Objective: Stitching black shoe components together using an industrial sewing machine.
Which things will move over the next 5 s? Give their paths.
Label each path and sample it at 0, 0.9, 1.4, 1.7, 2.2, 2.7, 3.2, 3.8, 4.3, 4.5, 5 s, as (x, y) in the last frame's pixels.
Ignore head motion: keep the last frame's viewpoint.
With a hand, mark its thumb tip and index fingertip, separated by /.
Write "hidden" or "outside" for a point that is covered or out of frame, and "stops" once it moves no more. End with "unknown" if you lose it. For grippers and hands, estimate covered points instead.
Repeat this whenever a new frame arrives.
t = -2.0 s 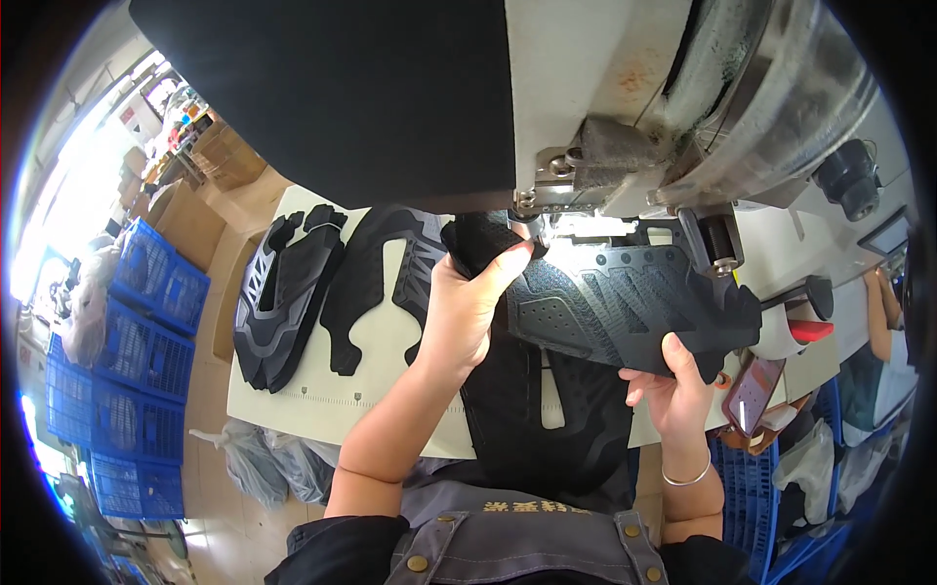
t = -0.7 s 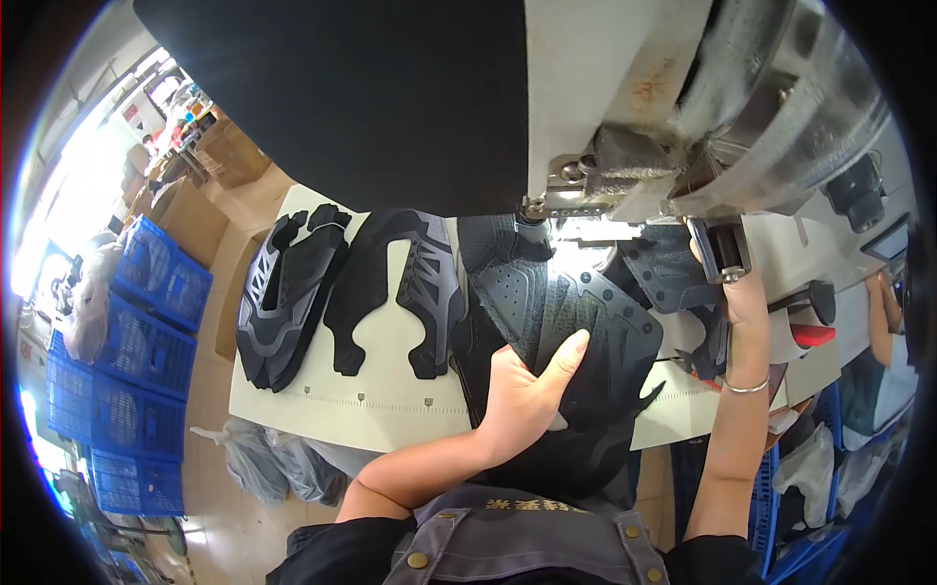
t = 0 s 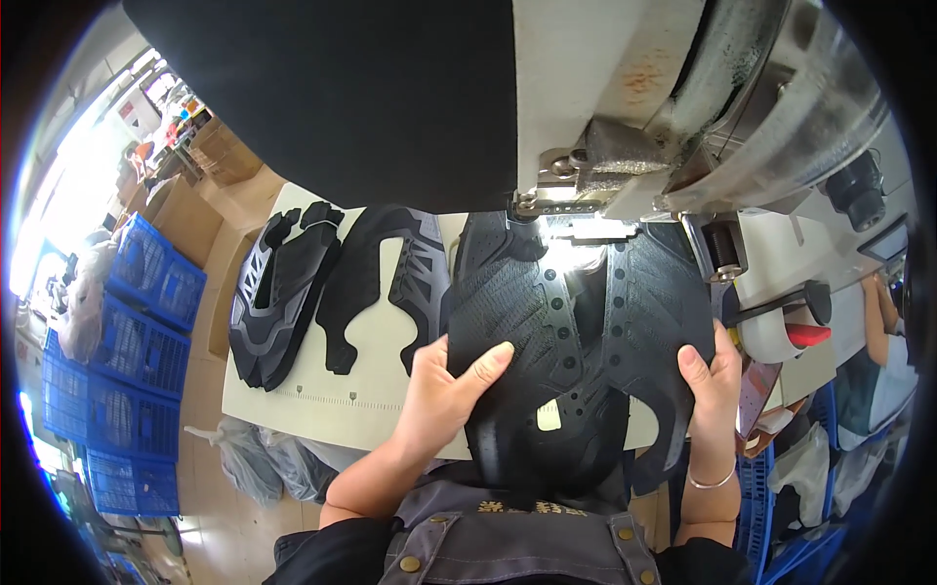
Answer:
black shoe upper: (578, 322) (553, 282) (551, 279) (549, 271) (538, 262) (363, 246) (376, 271) stops
black shoe upper: (553, 446) (553, 446) (553, 446) (553, 446) (553, 446) (553, 446) (545, 408) (570, 400) (556, 383) (562, 369) (571, 349)
left hand: (506, 349)/(513, 337) (489, 252)/(485, 239) (490, 239)/(486, 231) (487, 230)/(478, 225) (470, 223)/(464, 228) (329, 254)/(327, 240) (409, 329)/(397, 315) (514, 427)/(523, 461) (484, 331)/(500, 311) (493, 294)/(511, 283) (497, 287)/(513, 277)
right hand: (686, 347)/(677, 310) (677, 274)/(665, 260) (673, 263)/(662, 248) (670, 254)/(660, 238) (666, 248)/(656, 235) (627, 222)/(618, 218) (608, 393)/(636, 352) (673, 339)/(663, 324) (668, 309)/(649, 295) (677, 290)/(659, 272) (668, 334)/(674, 289)

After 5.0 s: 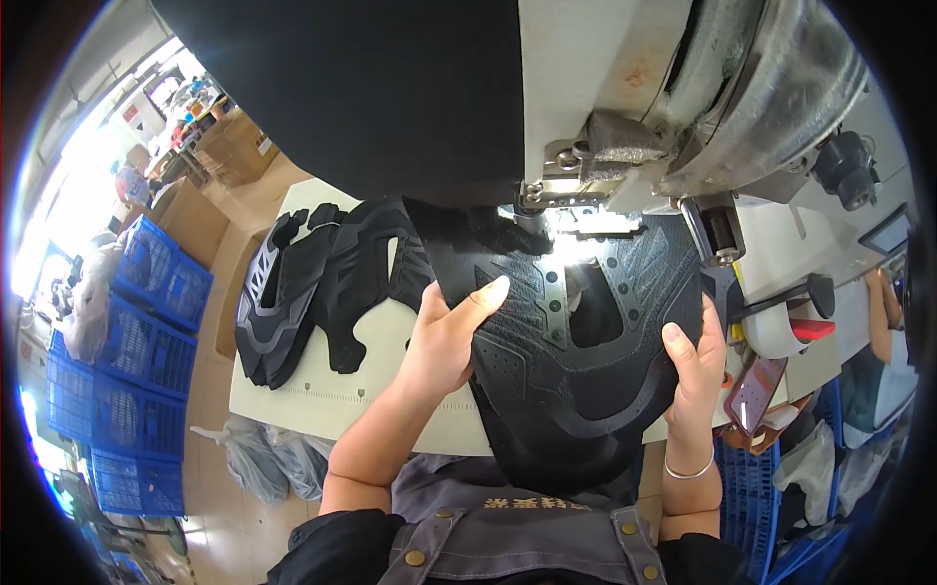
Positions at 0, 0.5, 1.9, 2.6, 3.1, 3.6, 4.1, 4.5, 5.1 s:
black shoe upper: (574, 336) (577, 331) (578, 285) (575, 290) (547, 292) (572, 295) (569, 296) (575, 288) (566, 286)
left hand: (501, 282)/(517, 272) (527, 331)/(516, 301) (514, 227)/(514, 207) (519, 368)/(535, 362) (553, 314)/(572, 312) (556, 312)/(567, 297) (548, 298)/(558, 288) (546, 292)/(556, 282) (537, 279)/(541, 257)
right hand: (671, 327)/(677, 283) (677, 318)/(678, 282) (662, 250)/(658, 223) (636, 317)/(628, 320) (663, 381)/(657, 369) (672, 215)/(655, 208) (672, 231)/(656, 219) (660, 220)/(661, 230) (670, 235)/(659, 237)

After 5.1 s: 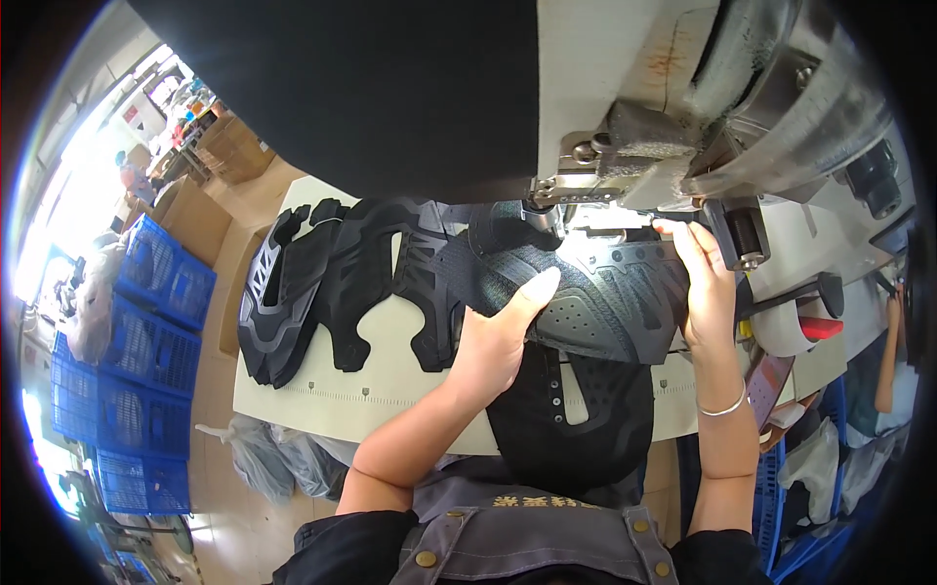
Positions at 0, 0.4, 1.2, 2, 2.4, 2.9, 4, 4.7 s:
black shoe upper: (578, 285) (575, 291) (566, 311) (572, 311) (581, 303) (575, 286) (537, 257) (396, 266)
left hand: (546, 276)/(551, 253) (540, 260)/(547, 243) (560, 338)/(573, 331) (519, 323)/(527, 315) (514, 317)/(519, 307) (509, 278)/(512, 272) (501, 214)/(502, 201) (350, 287)/(334, 263)
right hand: (681, 230)/(670, 232) (688, 247)/(668, 250) (637, 350)/(632, 328) (719, 295)/(708, 272) (711, 303)/(706, 272) (703, 290)/(702, 263) (677, 236)/(674, 218) (628, 289)/(632, 278)

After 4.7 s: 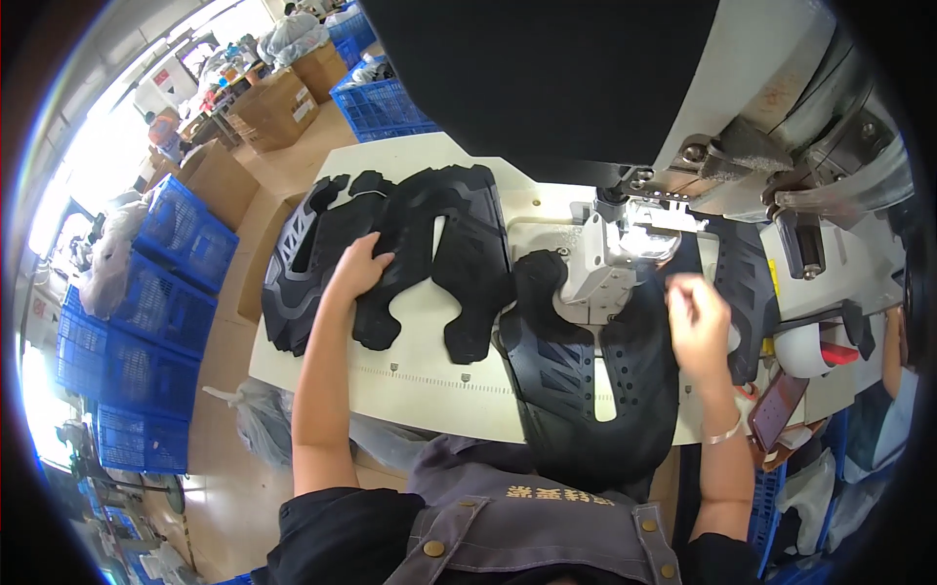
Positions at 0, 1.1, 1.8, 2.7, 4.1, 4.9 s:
black shoe upper: (436, 241) (468, 231) stops
black shoe upper: (600, 388) (637, 362) (637, 327) (640, 318) (636, 312) (643, 279)
left hand: (390, 257)/(375, 231) (570, 320)/(580, 300) (570, 264)/(580, 257) (588, 301)/(592, 280) (591, 284)/(593, 260) (592, 215)/(593, 186)
right hand: (669, 292)/(673, 283) (753, 337)/(751, 306) (735, 325)/(731, 281) (725, 317)/(740, 276) (713, 299)/(714, 274) (712, 243)/(712, 222)

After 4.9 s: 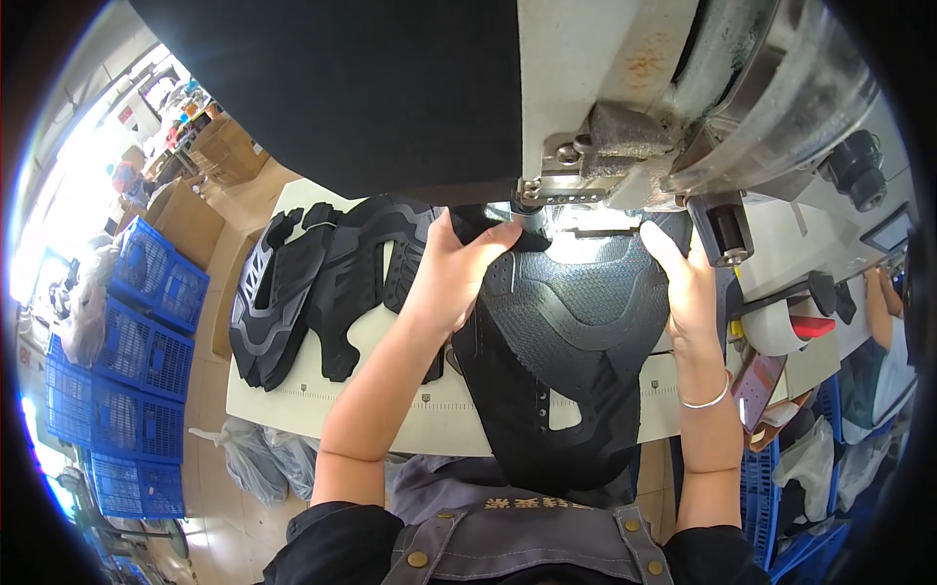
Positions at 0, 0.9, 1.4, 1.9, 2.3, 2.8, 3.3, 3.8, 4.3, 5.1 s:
black shoe upper: (574, 285) (568, 289) (550, 296) (570, 294) (572, 291) (576, 289) (581, 285) (571, 285) stops
left hand: (514, 228)/(512, 198) (489, 364)/(535, 355) (535, 314)/(542, 289) (528, 301)/(532, 281) (538, 279)/(534, 248) (536, 279)/(552, 260) (541, 269)/(568, 265) (541, 276)/(550, 265) (542, 271)/(545, 245) (530, 262)/(536, 265)
right hand: (650, 234)/(648, 212) (637, 309)/(630, 294) (691, 327)/(679, 312) (665, 222)/(646, 216) (663, 211)/(660, 214) (669, 198)/(669, 217) (669, 203)/(657, 202) (659, 201)/(654, 215) (658, 203)/(653, 219) (665, 231)/(666, 251)

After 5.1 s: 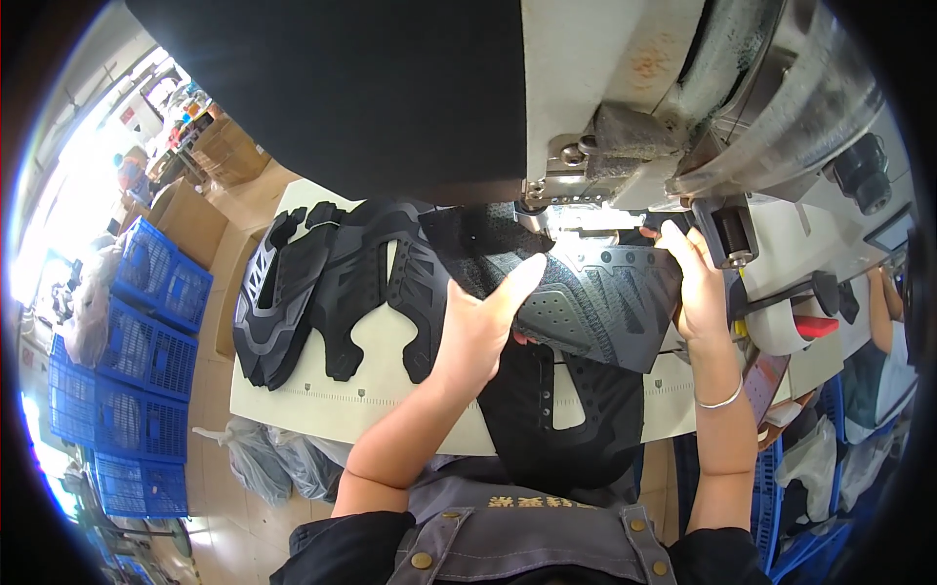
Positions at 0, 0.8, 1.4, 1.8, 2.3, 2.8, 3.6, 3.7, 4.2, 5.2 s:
black shoe upper: (571, 290) (572, 297) (567, 308) (568, 312) (574, 305) (582, 318) (567, 293) (558, 283) (548, 267) (383, 256)
left hand: (534, 263)/(540, 265) (530, 266)/(538, 275) (541, 306)/(550, 301) (567, 327)/(580, 348) (556, 336)/(568, 340) (507, 339)/(515, 329) (497, 264)/(495, 259) (492, 248)/(491, 245) (495, 229)/(496, 224) (339, 257)/(328, 240)
right hand: (669, 231)/(670, 251) (660, 270)/(651, 280) (645, 307)/(637, 318) (650, 243)/(655, 211) (696, 265)/(678, 241) (687, 328)/(683, 297) (685, 279)/(674, 250) (684, 262)/(671, 234) (678, 244)/(664, 220) (609, 198)/(592, 191)

